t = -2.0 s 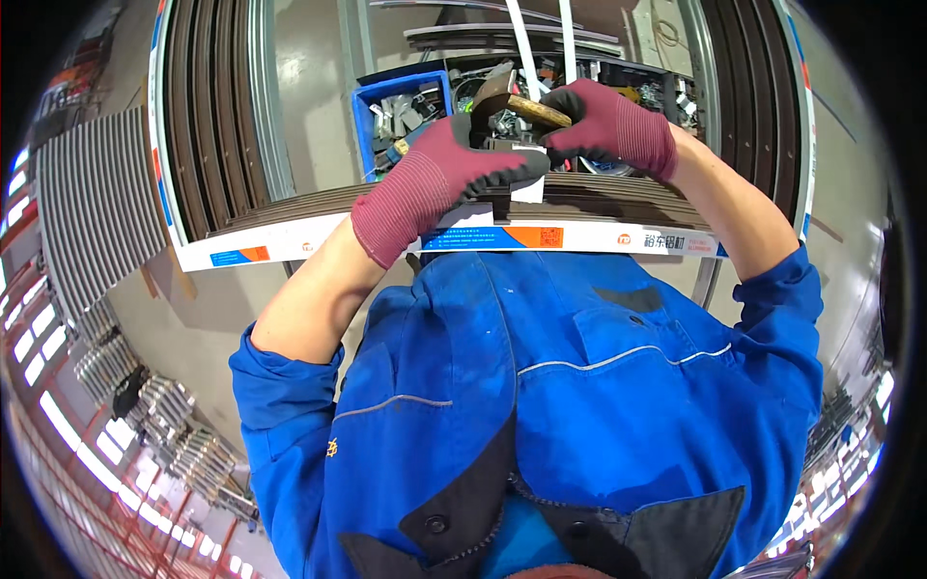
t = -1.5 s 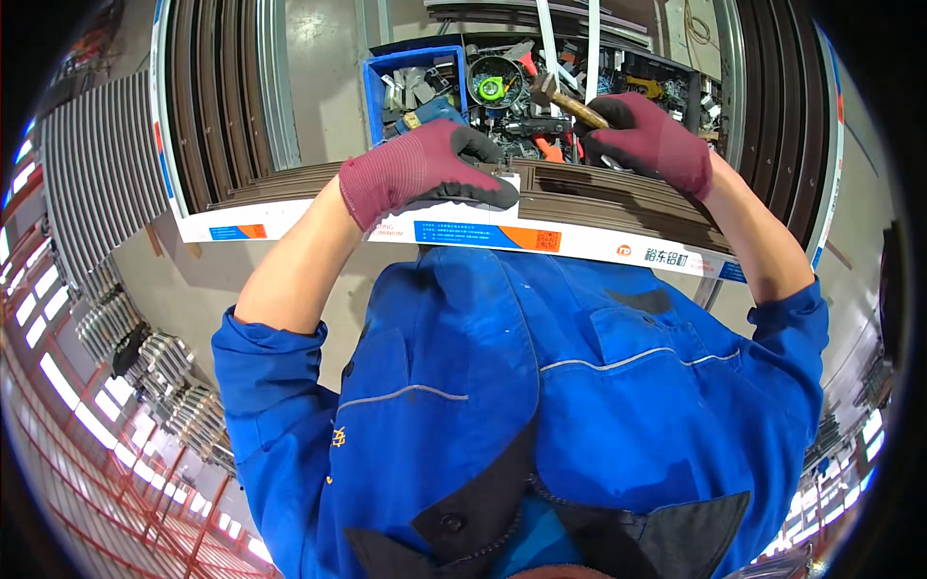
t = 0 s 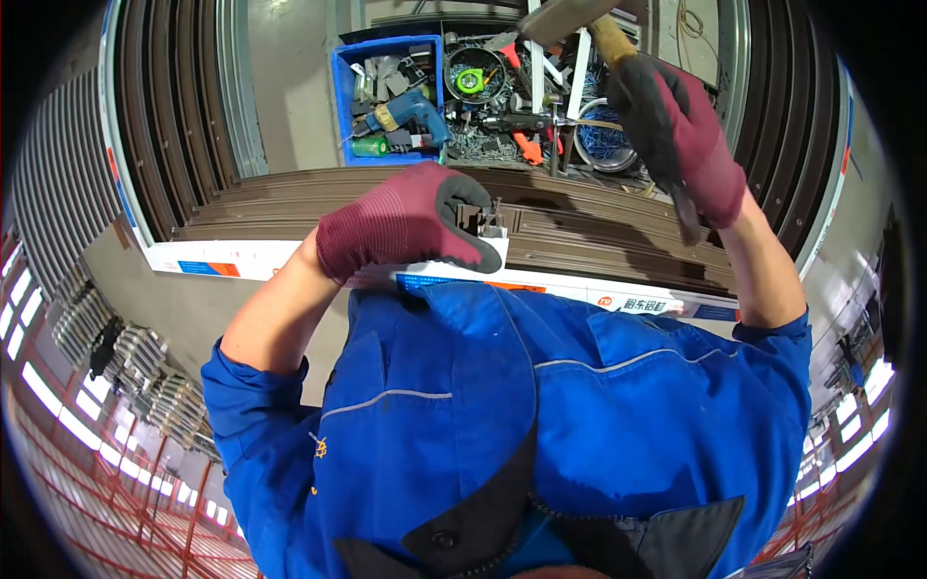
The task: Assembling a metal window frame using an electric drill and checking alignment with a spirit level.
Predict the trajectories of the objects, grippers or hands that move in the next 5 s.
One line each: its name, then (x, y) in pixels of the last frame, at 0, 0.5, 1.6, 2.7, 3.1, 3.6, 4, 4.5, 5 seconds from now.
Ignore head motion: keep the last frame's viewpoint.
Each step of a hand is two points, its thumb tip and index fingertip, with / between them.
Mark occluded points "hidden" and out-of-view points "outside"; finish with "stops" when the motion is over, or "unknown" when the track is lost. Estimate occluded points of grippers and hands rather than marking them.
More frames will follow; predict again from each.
wooden-handled hammer: (610, 38) (581, 140) (648, 100) stops
blue electric drill with yellow tape: (400, 113) (400, 113) (400, 113) (406, 111) (353, 62) (445, 202) (609, 103) (571, 121) (521, 122)
left hand: (479, 266)/(482, 211) (485, 270)/(486, 222) (359, 204)/(345, 163) (361, 240)/(329, 210) (353, 220)/(298, 173) (358, 173)/(332, 126) (367, 253)/(335, 199) (355, 259)/(327, 240) (352, 278)/(317, 261)
right hand: (612, 109)/(592, 110) (596, 167)/(588, 169) (640, 122)/(649, 105) (433, 126)/(446, 123) (470, 85)/(479, 28) (550, 262)/(475, 72) (678, 88)/(611, 47) (639, 107)/(569, 68) (487, 209)/(429, 160)

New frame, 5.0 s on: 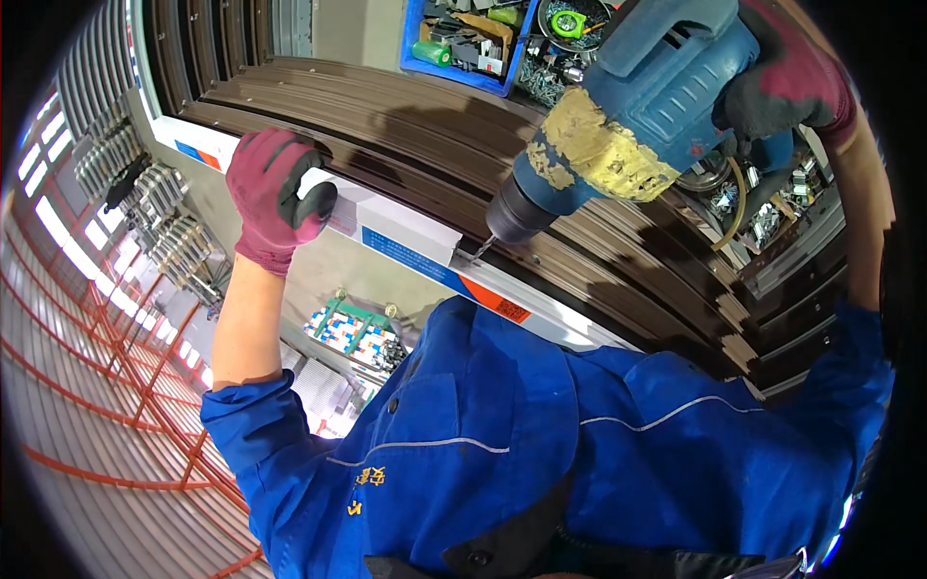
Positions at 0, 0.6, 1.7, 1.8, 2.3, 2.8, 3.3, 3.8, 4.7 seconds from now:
blue electric drill with yellow tape: (630, 116) (629, 106) (612, 114) (598, 109) (611, 113) (636, 111) (635, 118) (632, 128) (614, 124)
left hand: (339, 192)/(313, 156) (351, 185)/(328, 136) (352, 177)/(327, 131) (348, 183)/(321, 139) (351, 175)/(323, 139) (348, 190)/(324, 133) (345, 191)/(317, 143) stops
right hand: (485, 235)/(477, 93) (768, 51)/(704, 37) (722, 94)/(626, 18) (702, 77)/(604, 7) (732, 100)/(615, 13) (798, 131)/(642, 24) (751, 113)/(667, 40) (738, 110)/(669, 47) (726, 104)/(654, 41)

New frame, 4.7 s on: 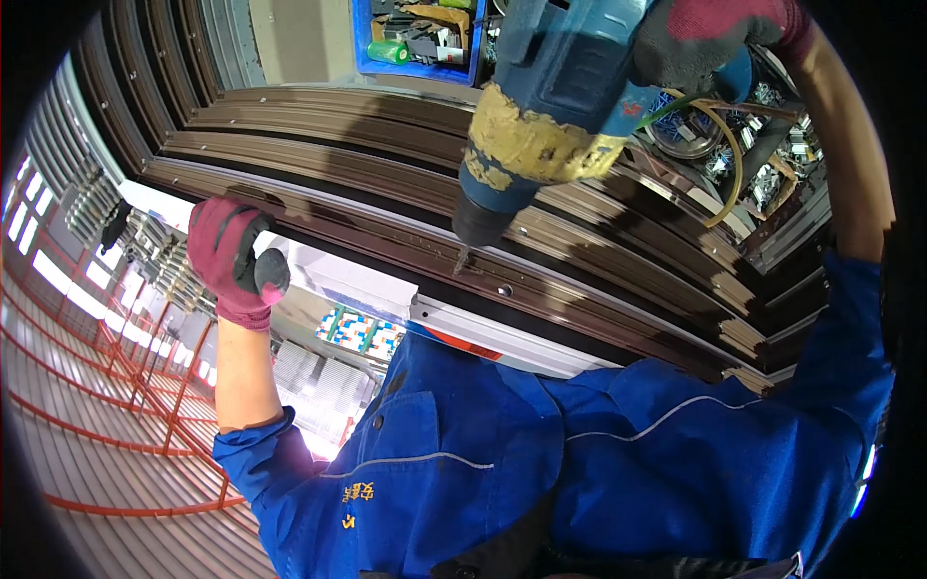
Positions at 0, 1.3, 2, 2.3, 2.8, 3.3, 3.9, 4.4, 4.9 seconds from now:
blue electric drill with yellow tape: (558, 101) outside outside outside outside hidden hidden hidden hidden
left hand: (291, 269)/(260, 215) (302, 246)/(271, 223) (306, 230)/(283, 205) (299, 178)/(277, 175) (274, 171)/(268, 121) (554, 173)/(543, 117) (538, 256)/(540, 236) (507, 308)/(507, 295) (466, 307)/(468, 296)
right hand: (661, 74)/(562, 9) outside (420, 36)/(429, 23) (464, 34)/(521, 9) (548, 369)/(565, 359) (379, 272)/(372, 267) (445, 319)/(442, 311) (444, 334)/(442, 326) (457, 339)/(459, 332)

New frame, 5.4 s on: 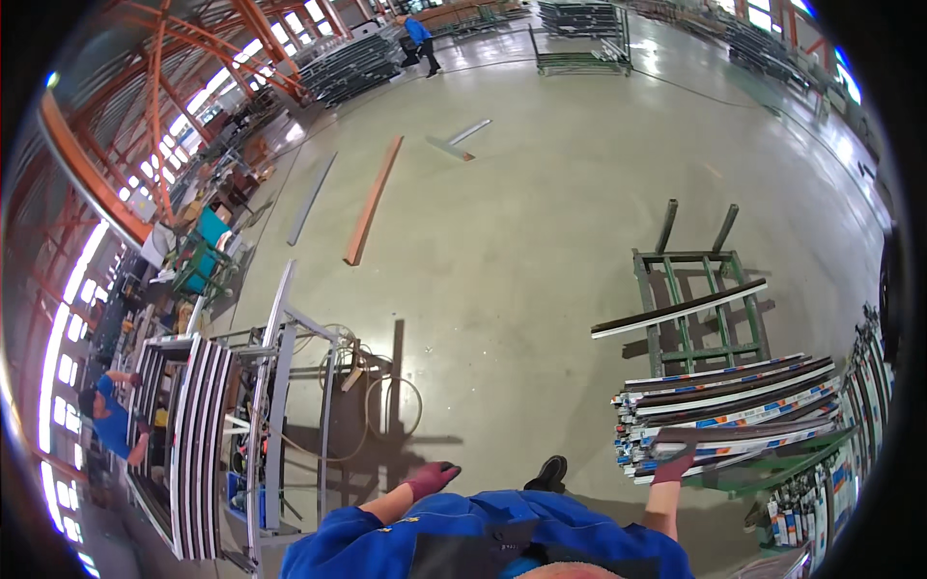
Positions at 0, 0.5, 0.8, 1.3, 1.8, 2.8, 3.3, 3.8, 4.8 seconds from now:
long aluminum profile with printed white film: (742, 433) (744, 454) (729, 444) (710, 434) (712, 440) (699, 463) (715, 454) (697, 456) (459, 426)
left hand: (459, 472)/(453, 470) (457, 519)/(458, 517) (449, 516)/(449, 515) (451, 470)/(444, 458) (475, 439)/(444, 389) (583, 485)/(597, 436) (611, 455)/(618, 433) (572, 464)/(577, 449) (399, 438)/(393, 430)
right hand: (690, 434)/(681, 425) (688, 438)/(679, 430) (660, 420)/(652, 419) (652, 409)/(641, 401) (641, 416)/(629, 406) (637, 435)/(622, 426) (640, 431)/(622, 423) (701, 437)/(689, 433) (516, 405)/(501, 401)

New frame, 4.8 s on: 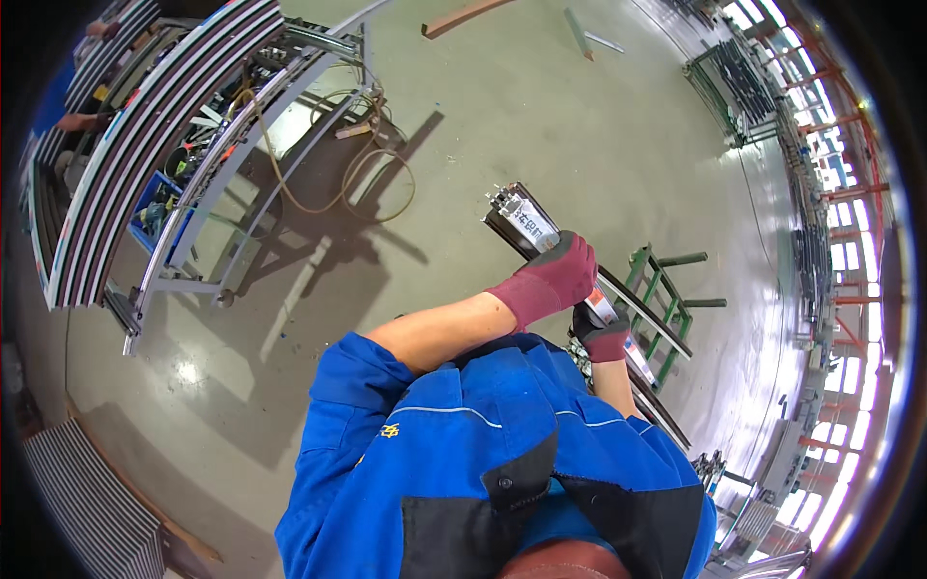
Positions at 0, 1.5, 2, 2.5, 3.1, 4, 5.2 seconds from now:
long aluminum profile with printed white film: (587, 289) (153, 79) (87, 96) (93, 78) (91, 82) (98, 77) (102, 87)
left hand: (569, 272)/(568, 261) (185, 220)/(159, 221) (107, 153)/(103, 162) (105, 105)/(114, 108) (125, 111)/(135, 118) (108, 100)/(115, 100) (115, 94)/(118, 101)
right hand: (613, 302)/(594, 286) (137, 107)/(142, 107) (88, 126)/(93, 127) (104, 93)/(103, 106) (104, 82)/(103, 91) (124, 103)/(127, 110) (124, 104)/(114, 97)

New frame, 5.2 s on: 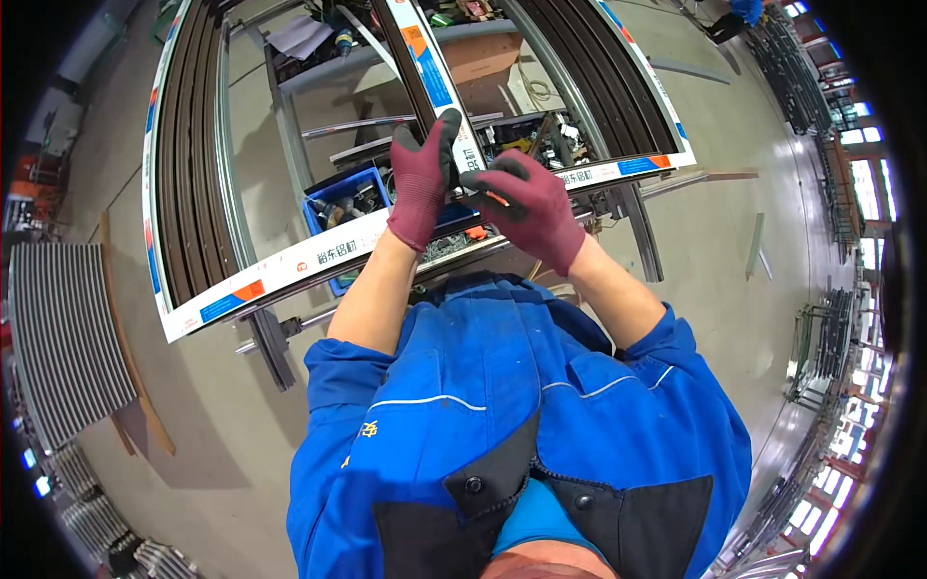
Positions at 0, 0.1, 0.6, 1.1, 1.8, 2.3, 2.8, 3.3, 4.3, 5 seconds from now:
long aluminum profile with printed white film: (416, 51) (415, 49) (433, 51) (410, 69) (402, 83) stops
pneumatic screwdriver with air hose: hidden hidden hidden hidden hidden (456, 213) hidden hidden (520, 330) (563, 416)
left hand: (449, 116)/(438, 121) (451, 117)/(439, 129) (469, 117)/(462, 140) (442, 136)/(439, 146) (390, 184)/(375, 172) (379, 198)/(358, 188) (372, 193)/(371, 199) (440, 259)/(458, 240) (339, 146)/(342, 135) (508, 204)/(497, 194)
right hand: (481, 204)/(474, 174) (480, 189)/(476, 178) (527, 143)/(526, 116) (542, 192)/(543, 171) (529, 232)/(538, 213) (507, 202)/(512, 196) (499, 214)/(500, 210) (518, 280)/(517, 272) (536, 333)/(530, 326) (577, 423)/(569, 424)

